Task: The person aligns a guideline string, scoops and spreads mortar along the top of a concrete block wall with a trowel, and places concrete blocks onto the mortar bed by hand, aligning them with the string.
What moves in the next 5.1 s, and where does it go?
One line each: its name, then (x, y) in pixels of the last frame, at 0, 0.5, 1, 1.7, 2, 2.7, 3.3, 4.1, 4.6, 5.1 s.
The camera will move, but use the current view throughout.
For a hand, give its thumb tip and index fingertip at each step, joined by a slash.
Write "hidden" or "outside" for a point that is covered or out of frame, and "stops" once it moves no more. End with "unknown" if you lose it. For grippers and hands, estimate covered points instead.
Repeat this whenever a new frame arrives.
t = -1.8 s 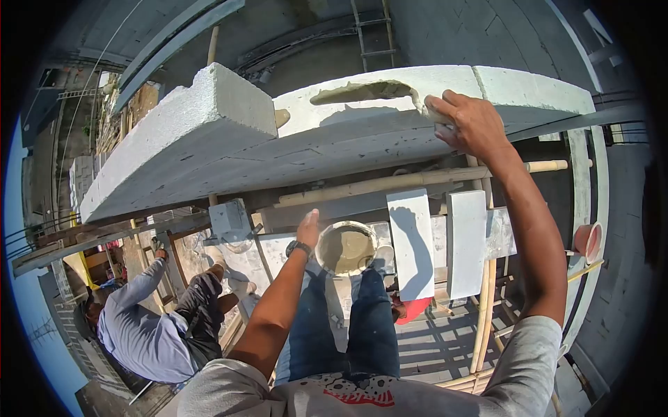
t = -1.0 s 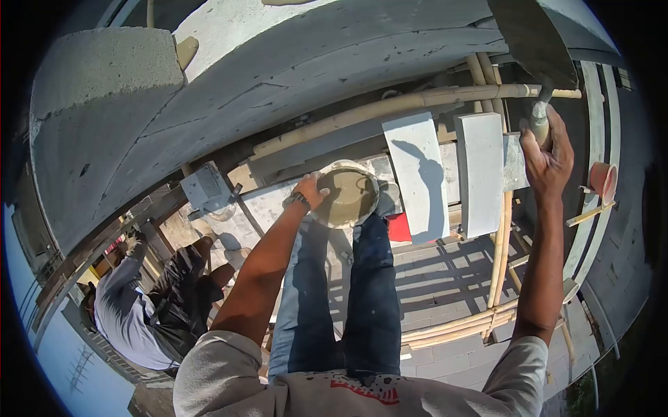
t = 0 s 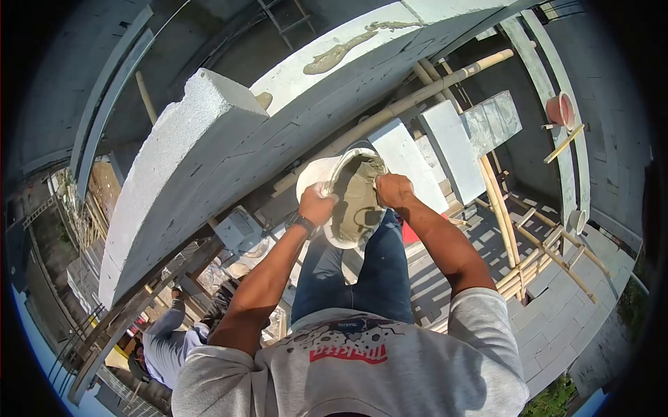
white mortar bucket: (347, 196) (366, 149) (433, 85) (368, 140) (352, 156) (365, 153) (366, 150) (373, 153) (371, 161) (357, 143)
steel masonry trowel: (365, 186) (387, 145) (473, 12) (398, 15) (393, 14) (429, 34) (454, 19) (444, 38) (397, 148) (372, 73)
left hand: (335, 197)/(333, 190) (343, 173)/(336, 164) (424, 123)/(411, 118) (360, 179)/(356, 181) (343, 195)/(340, 197) (357, 185)/(353, 185) (360, 186)/(357, 183) (366, 187)/(363, 191) (371, 183)/(355, 176) (353, 179)/(331, 176)
right hand: (385, 192)/(386, 190) (442, 172)/(431, 160) (516, 40)/(511, 29) (437, 19)/(432, 17) (435, 29)/(432, 23) (445, 49)/(448, 58) (473, 39)/(478, 41) (463, 55)/(464, 61) (413, 139)/(411, 128) (432, 77)/(416, 62)

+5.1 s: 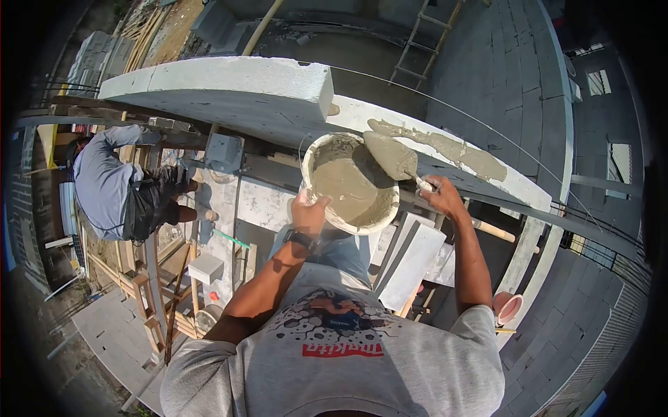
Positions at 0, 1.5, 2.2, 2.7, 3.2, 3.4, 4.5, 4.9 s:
white mortar bucket: (349, 183) (315, 191) (334, 200) (345, 198) (340, 196) (335, 199) (276, 179) (272, 174)
steel masonry trowel: (397, 162) (392, 145) (469, 176) (483, 188) (371, 208) (352, 210) (344, 120) (325, 125)
left hand: (328, 197)/(321, 184) (294, 200)/(292, 192) (315, 210)/(313, 204) (327, 207)/(324, 200) (327, 209)/(324, 198) (322, 211)/(320, 200) (258, 189)/(255, 183) (255, 186)/(249, 181)
right hand: (421, 195)/(425, 180) (384, 166)/(389, 172) (459, 188)/(456, 194) (476, 200)/(470, 202) (388, 236)/(392, 229) (366, 225)/(370, 221) (312, 148)/(328, 143) (290, 172)/(308, 166)

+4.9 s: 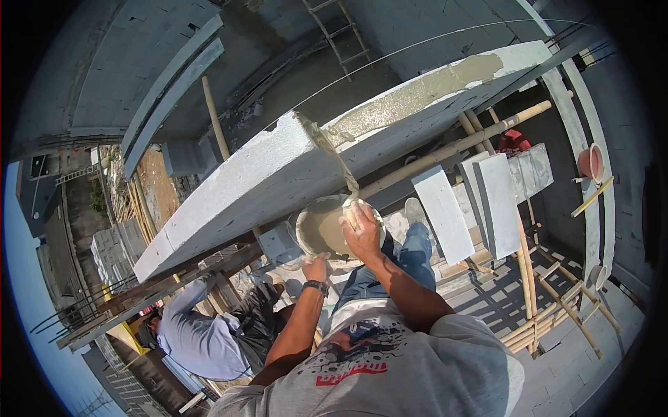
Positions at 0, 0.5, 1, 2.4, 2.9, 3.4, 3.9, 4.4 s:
white mortar bucket: (332, 231) (341, 230) (352, 223) (348, 271) (350, 263) (344, 255) stops
steel masonry trowel: (336, 158) (330, 155) (332, 184) hidden hidden hidden hidden hidden
white concrete block: hidden hidden hidden (463, 253) (463, 253) (462, 245) (452, 232) (444, 222)
left hand: (326, 253)/(318, 253) (335, 248)/(329, 246) (335, 242)/(331, 239) (343, 286)/(344, 286) (358, 283)/(356, 290) (440, 222)/(438, 211) (456, 205)/(453, 189) (425, 188)/(420, 181)
right hand: (345, 221)/(354, 203) (336, 205)/(344, 185) (330, 244)/(341, 223) (362, 253)/(370, 253) (375, 229)/(379, 227) (475, 265)/(473, 268) (487, 281)/(480, 277) (484, 256)/(484, 265)

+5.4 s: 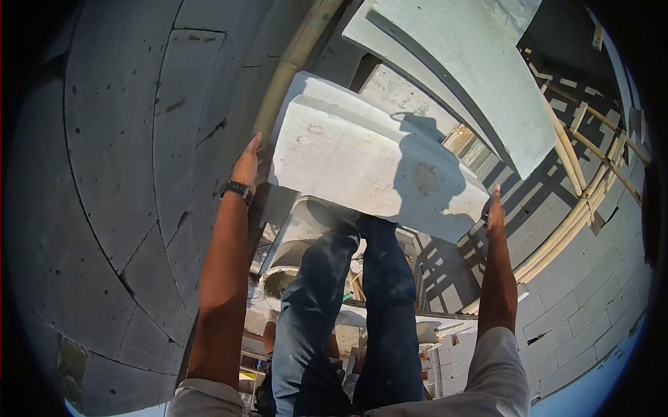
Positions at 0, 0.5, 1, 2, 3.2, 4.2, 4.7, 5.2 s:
white concrete block: (376, 169) (373, 165) (353, 159) (218, 380) hidden hidden hidden hidden
left hand: (256, 131)/(257, 138) (238, 131)/(267, 130) (214, 127)/(251, 118) outside unknown
right hand: (496, 185)/(483, 192) (501, 219)/(494, 212) (464, 208)/(504, 199) unknown

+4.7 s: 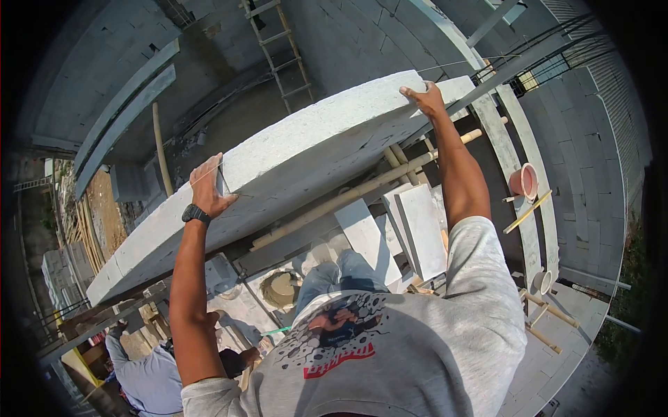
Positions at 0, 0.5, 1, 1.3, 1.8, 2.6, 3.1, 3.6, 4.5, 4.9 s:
left hand: (233, 197)/(220, 155) (234, 196)/(222, 155) (233, 197)/(223, 154) (233, 196)/(223, 154) (234, 194)/(220, 154) (233, 195)/(218, 155) (239, 199)/(217, 151) (299, 143)/(272, 113) (293, 138)/(268, 114) (297, 142)/(275, 117)
right hand: (400, 90)/(422, 85) (401, 91)/(422, 86) (402, 90)/(421, 85) (403, 89)/(422, 83) (405, 89)/(420, 84) (408, 91)/(426, 90) (407, 90)/(422, 89) (408, 90)/(424, 90) (303, 81)/(319, 99) (393, 56)/(386, 67)

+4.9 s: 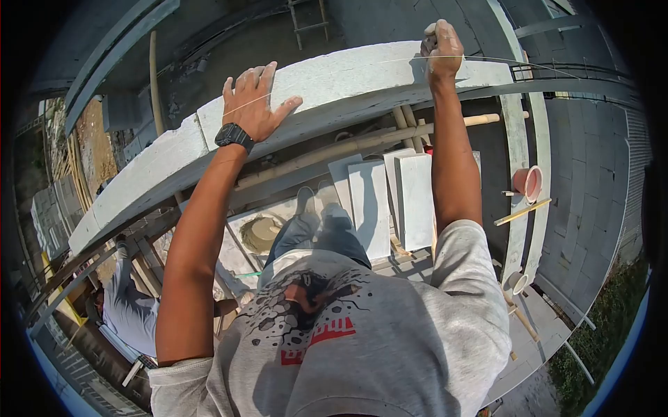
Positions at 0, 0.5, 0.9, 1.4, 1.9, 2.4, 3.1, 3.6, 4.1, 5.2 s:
white concrete block: (329, 87) (328, 84) (329, 83) (335, 82) (333, 83) (333, 79) (331, 82) (328, 80) (318, 86) (346, 82)
right hand: (442, 23)/(428, 33) (356, 27)/(359, 42) (314, 24)/(313, 45) (422, 19)/(410, 23) (368, 17)/(363, 17) (302, 50)/(300, 50) (416, 14)/(420, 35) (416, 26)/(424, 45) (306, 41)/(318, 57) (400, 3)/(399, 18)

